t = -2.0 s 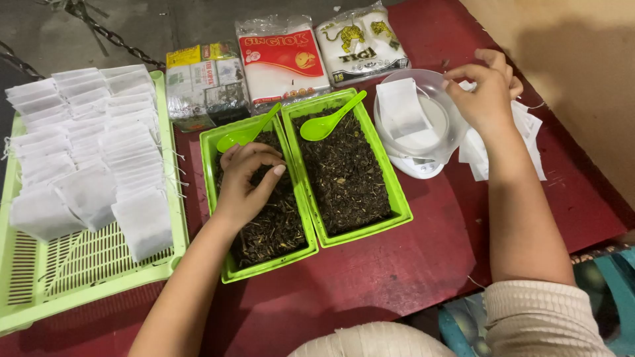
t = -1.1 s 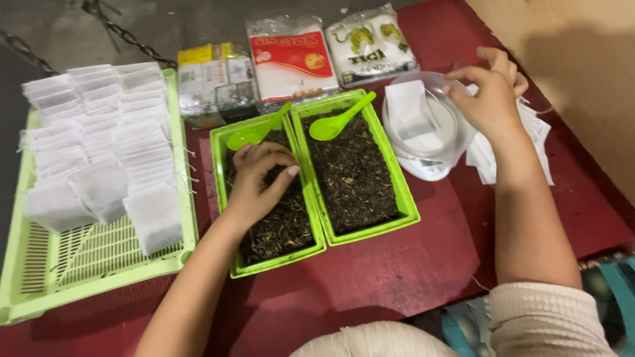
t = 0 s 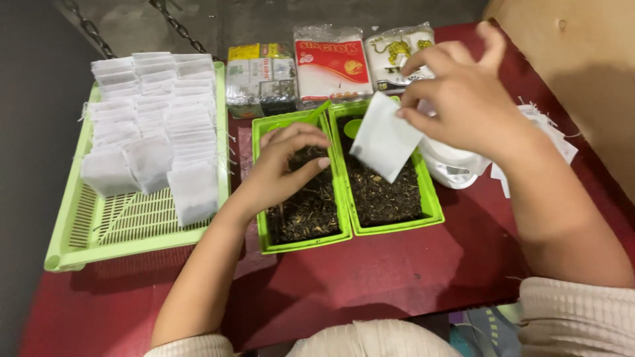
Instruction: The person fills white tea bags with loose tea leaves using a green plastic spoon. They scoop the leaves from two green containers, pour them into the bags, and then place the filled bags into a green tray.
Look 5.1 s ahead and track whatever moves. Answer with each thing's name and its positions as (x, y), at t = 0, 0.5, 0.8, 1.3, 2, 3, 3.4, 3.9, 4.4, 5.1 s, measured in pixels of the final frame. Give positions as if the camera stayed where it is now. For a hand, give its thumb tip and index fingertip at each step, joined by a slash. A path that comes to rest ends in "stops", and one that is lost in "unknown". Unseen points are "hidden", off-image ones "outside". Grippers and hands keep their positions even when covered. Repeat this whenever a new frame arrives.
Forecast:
white tea bag: (385, 137) (300, 154) (260, 140) (204, 168) (192, 204) (191, 202) (188, 207) (188, 206) (188, 205) (194, 204)
left hand: (327, 164)/(331, 149) (294, 149)/(300, 138) (256, 164)/(255, 155) (197, 188)/(192, 180) (186, 220)/(172, 223) (171, 203)/(165, 186) (167, 210)/(166, 189) (173, 229)/(159, 192) (174, 225)/(163, 185) (246, 204)/(224, 150)
right hand: (399, 116)/(408, 112) (299, 142)/(301, 111) (271, 135)/(274, 129) (229, 159)/(231, 154) (204, 182)/(213, 178) (201, 203)/(207, 194) (203, 219)/(211, 215) (198, 207)/(205, 198) (199, 204)/(203, 189) (264, 190)/(260, 160)

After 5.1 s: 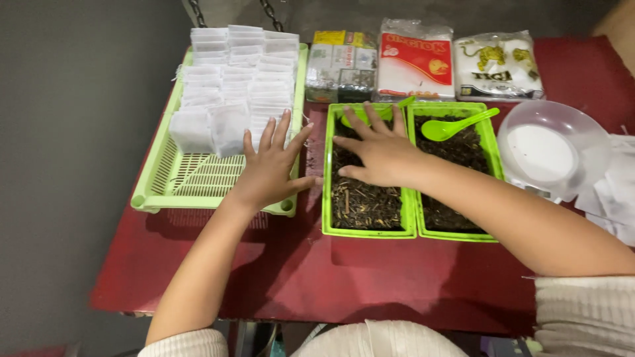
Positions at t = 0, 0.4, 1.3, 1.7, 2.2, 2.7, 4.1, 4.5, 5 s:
white tea bag: hidden hidden outside (510, 114) (431, 137) (427, 148) (426, 168) (426, 159) (432, 154)
left hand: (323, 183)/(311, 127) (422, 187)/(421, 121) (433, 189)/(430, 126) (453, 158)/(452, 92) (415, 136)/(408, 138) (418, 145)/(438, 129) (418, 168)/(421, 160) (409, 159)/(419, 148) (403, 164)/(419, 165)
right hand: (341, 172)/(340, 143) (532, 152)/(519, 122) outside (535, 117)/(516, 108) (459, 132)/(462, 104) (445, 147)/(447, 140) (435, 174)/(436, 165) (441, 162)/(449, 158) (448, 162)/(434, 159)

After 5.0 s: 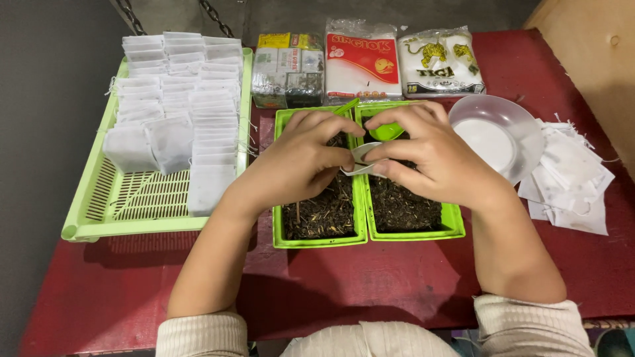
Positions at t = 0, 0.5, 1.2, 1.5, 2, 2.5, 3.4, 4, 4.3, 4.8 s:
white tea bag: (361, 161) (357, 167) (359, 168) (361, 169) (353, 165) (350, 165) (363, 186) (366, 173) (368, 189) (364, 168)
left hand: (335, 172)/(350, 172) (338, 166)/(344, 168) (343, 169)/(347, 174) (341, 170)/(346, 174) (334, 155)/(340, 152) (329, 154)/(337, 149) (346, 186)/(353, 176) (351, 169)/(359, 166) (362, 193)/(356, 173) (355, 165)/(364, 154)
right hand: (374, 169)/(364, 165) (365, 154)/(357, 138) (368, 153)/(360, 144) (358, 163)/(368, 151) (365, 161)/(362, 145) (368, 169)/(356, 146) (380, 175)/(373, 172) (375, 179)/(378, 175) (377, 171)/(376, 167) (377, 172)/(381, 167)

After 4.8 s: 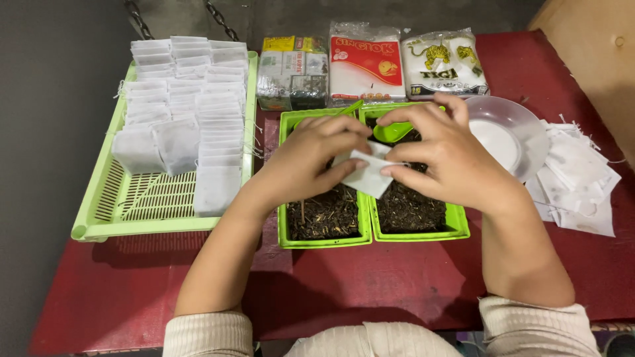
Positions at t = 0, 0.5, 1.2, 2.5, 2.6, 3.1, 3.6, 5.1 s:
white tea bag: (369, 170) (363, 147) (373, 151) (350, 142) (350, 142) (350, 142) (351, 142) (355, 145)
green plastic spoon: (400, 130) (400, 130) (400, 130) (393, 120) (396, 117) (409, 119) (420, 122) (429, 118)
left hand: (359, 167)/(369, 156) (376, 175)/(369, 92) (378, 179)/(380, 106) (373, 154)/(370, 127) (373, 154)/(369, 127) (374, 155)/(369, 129) (375, 156)/(370, 130) (378, 161)/(373, 133)
right hand: (382, 173)/(386, 169) (361, 173)/(366, 169) (372, 163)/(372, 150) (411, 111)/(408, 103) (408, 108)/(405, 99) (424, 120)/(421, 112) (438, 124)/(438, 114) (463, 103)/(459, 101)

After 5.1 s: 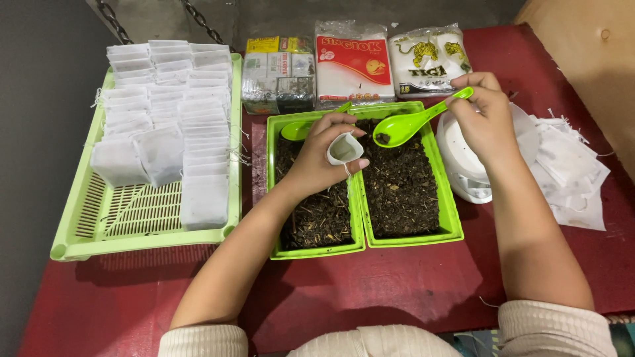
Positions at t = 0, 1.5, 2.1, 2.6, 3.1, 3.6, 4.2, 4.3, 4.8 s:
green plastic spoon: (419, 120) (413, 121) (419, 147) (428, 135) (421, 124) (374, 146) (394, 148) (408, 139) (421, 130)
left hand: (368, 166)/(362, 137) (364, 157)/(359, 136) (364, 158)/(360, 138) (365, 159)/(360, 139) (368, 167)/(364, 142) (367, 173)/(367, 137) (353, 163)/(361, 141) (365, 163)/(361, 140) (366, 162)/(362, 142)
right hand: (452, 102)/(449, 100) (437, 110)/(431, 111) (437, 135)/(435, 134) (451, 108)/(460, 122) (455, 100)/(448, 102) (391, 158)/(390, 143) (429, 141)/(419, 136) (440, 141)/(435, 135) (445, 130)/(450, 131)

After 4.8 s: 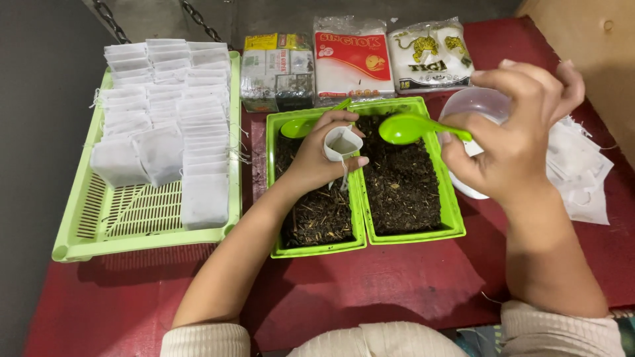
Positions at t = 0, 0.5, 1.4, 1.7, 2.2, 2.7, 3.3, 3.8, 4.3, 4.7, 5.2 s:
green plastic spoon: (421, 126) (415, 138) (397, 150) (401, 152) (419, 134) (413, 121) (402, 128) (395, 150) (402, 171) (415, 149) (412, 158)
left hand: (366, 159)/(362, 139) (366, 159)/(362, 140) (368, 166)/(363, 141) (368, 165)/(363, 141) (368, 163)/(365, 144) (370, 172)/(368, 141) (366, 162)/(366, 140) stops
right hand: (445, 126)/(451, 126) (424, 127)/(431, 122) (411, 139)/(414, 133) (414, 137)/(421, 135) (442, 108)/(446, 119) (449, 98)/(443, 105) (431, 150)/(431, 129) (406, 130)/(416, 129) (416, 153)/(412, 154) (429, 136)/(426, 132) (426, 137)/(435, 145)

